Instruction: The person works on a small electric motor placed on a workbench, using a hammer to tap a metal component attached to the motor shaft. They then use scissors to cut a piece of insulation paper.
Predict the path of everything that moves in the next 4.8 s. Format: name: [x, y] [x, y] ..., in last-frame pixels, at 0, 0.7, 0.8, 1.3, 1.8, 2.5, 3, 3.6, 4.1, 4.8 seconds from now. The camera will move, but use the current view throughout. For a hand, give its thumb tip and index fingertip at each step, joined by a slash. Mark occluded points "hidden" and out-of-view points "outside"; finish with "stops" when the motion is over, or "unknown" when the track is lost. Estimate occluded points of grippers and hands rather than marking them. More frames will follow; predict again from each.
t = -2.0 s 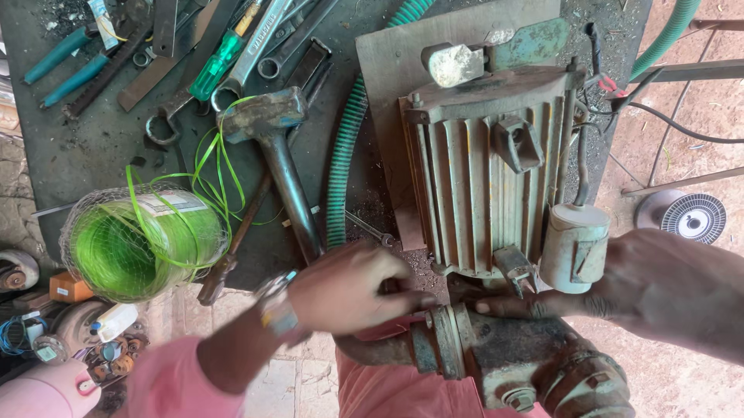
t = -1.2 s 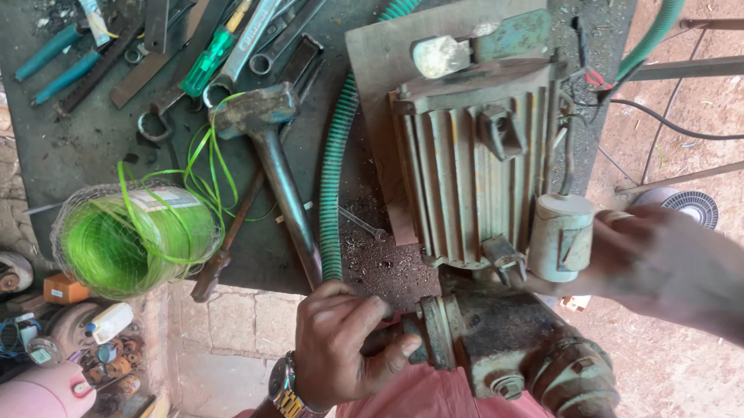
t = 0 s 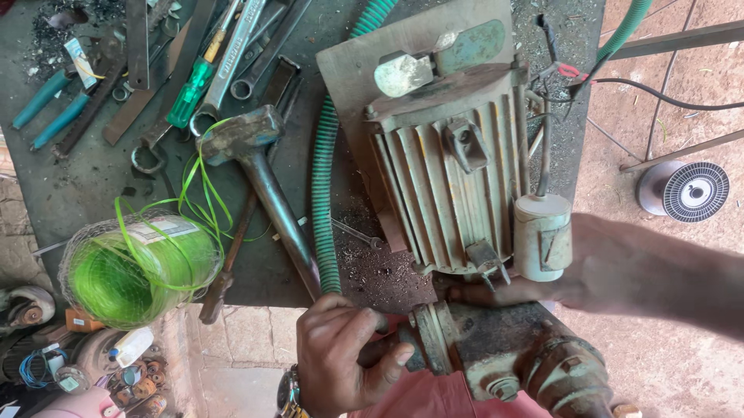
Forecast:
ribbed electric pump motor with base and green hose: [456, 200] [464, 195] [461, 197] [458, 196] [463, 186] [481, 163] [479, 144] [479, 144] [479, 144] [502, 160]
left hand: [410, 343]/[381, 338] [415, 350]/[383, 338] [415, 348]/[382, 339] [403, 362]/[379, 338] [401, 376]/[357, 341] [411, 381]/[386, 342] [366, 341]/[390, 319] [464, 330]/[480, 256] [461, 330]/[482, 263] [401, 355]/[386, 315]
right hand: [507, 285]/[460, 286] [604, 237]/[496, 288] [573, 253]/[489, 284] [614, 242]/[544, 237] [708, 293]/[696, 283] [735, 319]/[732, 307] [728, 306]/[730, 292] [721, 299]/[728, 279] [690, 294]/[702, 271] [643, 344]/[678, 322]

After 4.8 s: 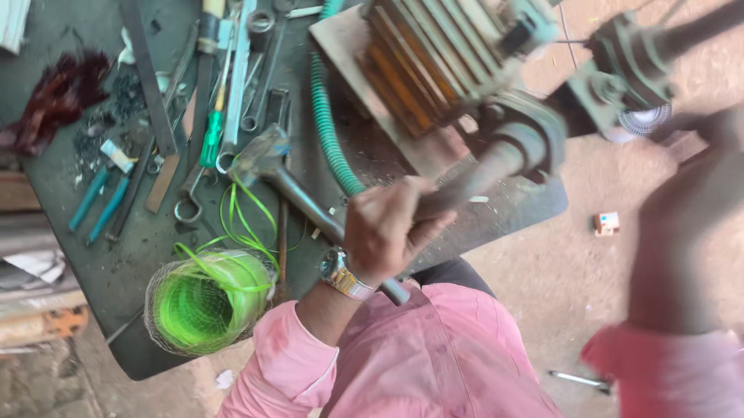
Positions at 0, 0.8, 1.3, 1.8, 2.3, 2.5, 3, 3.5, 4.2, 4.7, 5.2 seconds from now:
ribbed electric pump motor with base and green hose: [459, 64] [463, 58] [459, 59] [469, 49] [474, 38] [476, 38] [479, 35] [481, 31] [481, 22] [474, 17] [471, 21]
left hand: [455, 213]/[430, 191] [489, 200]/[468, 166] [485, 208]/[469, 170] [517, 189]/[490, 138] [531, 181]/[502, 136] [538, 181]/[507, 128] [552, 174]/[514, 109] [562, 169]/[518, 97] [570, 158]/[529, 96] [570, 157]/[527, 100] [574, 152]/[527, 91]
right hand: [649, 182]/[661, 147] [400, 257]/[401, 229] [394, 244]/[393, 223] [420, 233]/[409, 213] [409, 238]/[405, 214] [405, 264]/[395, 236] [401, 249]/[393, 234] [488, 207]/[494, 204] [511, 117]/[530, 122] [510, 114]/[579, 100] [514, 123]/[587, 103]

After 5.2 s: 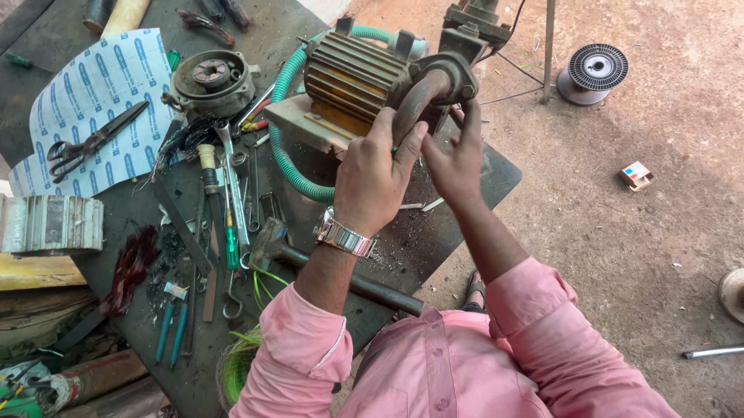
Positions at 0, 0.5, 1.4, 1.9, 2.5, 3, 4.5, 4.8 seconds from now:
ribbed electric pump motor with base and green hose: [365, 84] [366, 79] [368, 91] [362, 82] [362, 77] [370, 69] stops
left hand: [424, 127]/[391, 108] [425, 125]/[396, 110] [418, 144]/[389, 128] [423, 132]/[387, 112] [427, 122]/[394, 102] [432, 115]/[401, 101] [441, 95]/[413, 99] [442, 95]/[417, 92]
right hand: [422, 129]/[465, 92] [416, 122]/[468, 83] [422, 154]/[473, 105] [410, 258]/[399, 233] [403, 260]/[394, 255] [403, 249]/[395, 248] [440, 91]/[486, 70] [447, 103]/[482, 60]

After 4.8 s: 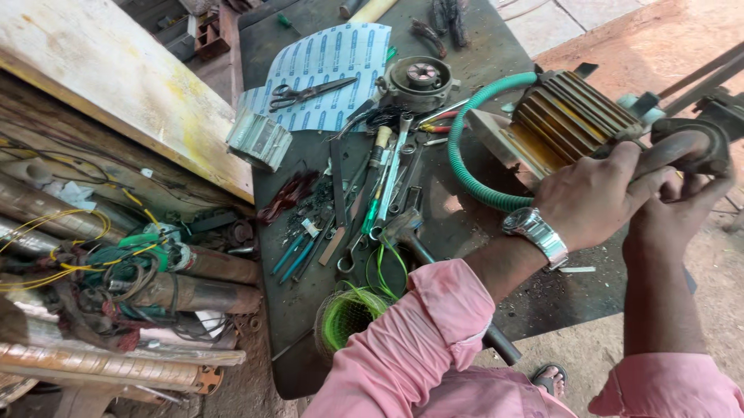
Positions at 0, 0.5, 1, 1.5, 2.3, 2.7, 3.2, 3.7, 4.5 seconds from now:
ribbed electric pump motor with base and green hose: [581, 123] [585, 126] [584, 126] [585, 126] [582, 124] [586, 124] [539, 160] [530, 154] [536, 188]
left hand: [668, 171]/[632, 159] [666, 171]/[622, 167] [671, 171]/[627, 166] [666, 172]/[621, 164] [661, 179]/[618, 178] [667, 171]/[620, 168] [557, 250]/[538, 240] [572, 249]/[542, 213] [537, 283]/[527, 282]
right hand: [640, 182]/[708, 156] [632, 177]/[705, 151] [622, 217]/[692, 197] [570, 217]/[617, 175] [600, 295]/[637, 244] [612, 245]/[597, 224] [709, 276]/[715, 280] [718, 228]/[732, 214] [723, 175]/[722, 167]

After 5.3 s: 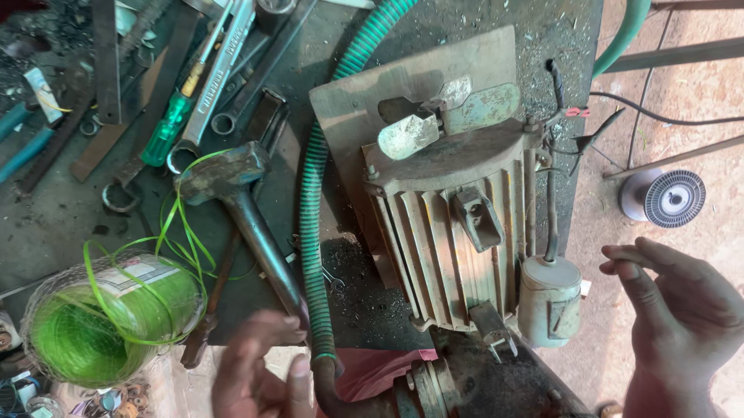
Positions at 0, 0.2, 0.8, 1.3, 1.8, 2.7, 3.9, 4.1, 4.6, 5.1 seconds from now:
ribbed electric pump motor with base and green hose: [459, 242] [459, 242] [459, 242] [459, 242] [459, 242] [438, 237] [441, 197] [425, 199] stops
left hand: [299, 357]/[240, 339] [288, 352]/[225, 333] [360, 385]/[326, 362] [298, 366]/[282, 340] [277, 365]/[270, 341] outside/[387, 354] outside/[343, 355] outside/[334, 360] [363, 373]/[342, 336] outside
right hand: [623, 263]/[635, 249] [618, 272]/[624, 260] [561, 327]/[606, 285] [577, 295]/[602, 266] [545, 303]/[560, 268] [597, 267]/[604, 242] [448, 330]/[452, 313] [481, 364]/[488, 351] [557, 411]/[561, 401] [613, 388]/[617, 385]

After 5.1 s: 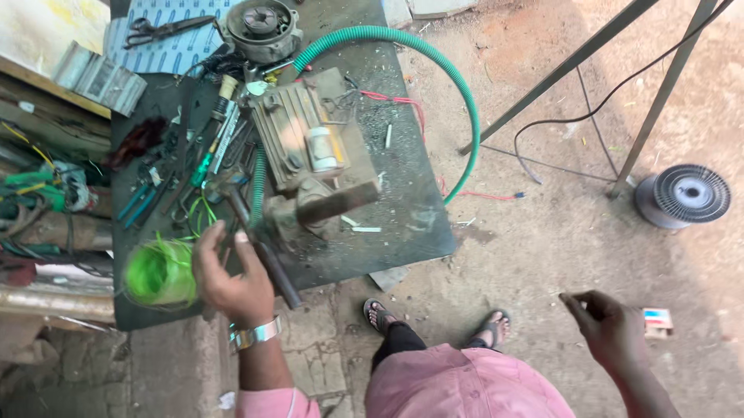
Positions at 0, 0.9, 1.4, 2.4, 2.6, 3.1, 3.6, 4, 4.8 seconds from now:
ribbed electric pump motor with base and green hose: [296, 139] [305, 146] [280, 111] [270, 90] stops
steel-handled sledge hammer: [244, 215] [244, 215] [244, 215] [244, 215] [244, 215] [230, 205] [282, 254] [408, 172] [79, 246]
left hand: [242, 233]/[221, 224] [301, 232]/[274, 199] [287, 197]/[250, 154] [335, 333]/[319, 319] [311, 349]/[297, 338] [267, 387]/[259, 366] [270, 353]/[266, 339] [255, 345]/[253, 337] [89, 358]/[83, 351]
right hand: [571, 305]/[580, 305] [371, 194]/[375, 157] [344, 156]/[349, 121] [428, 231]/[432, 226] [386, 241]/[395, 235] [301, 228]/[308, 218] [353, 324]/[360, 305] [425, 251]/[440, 254] [100, 299]/[95, 278]

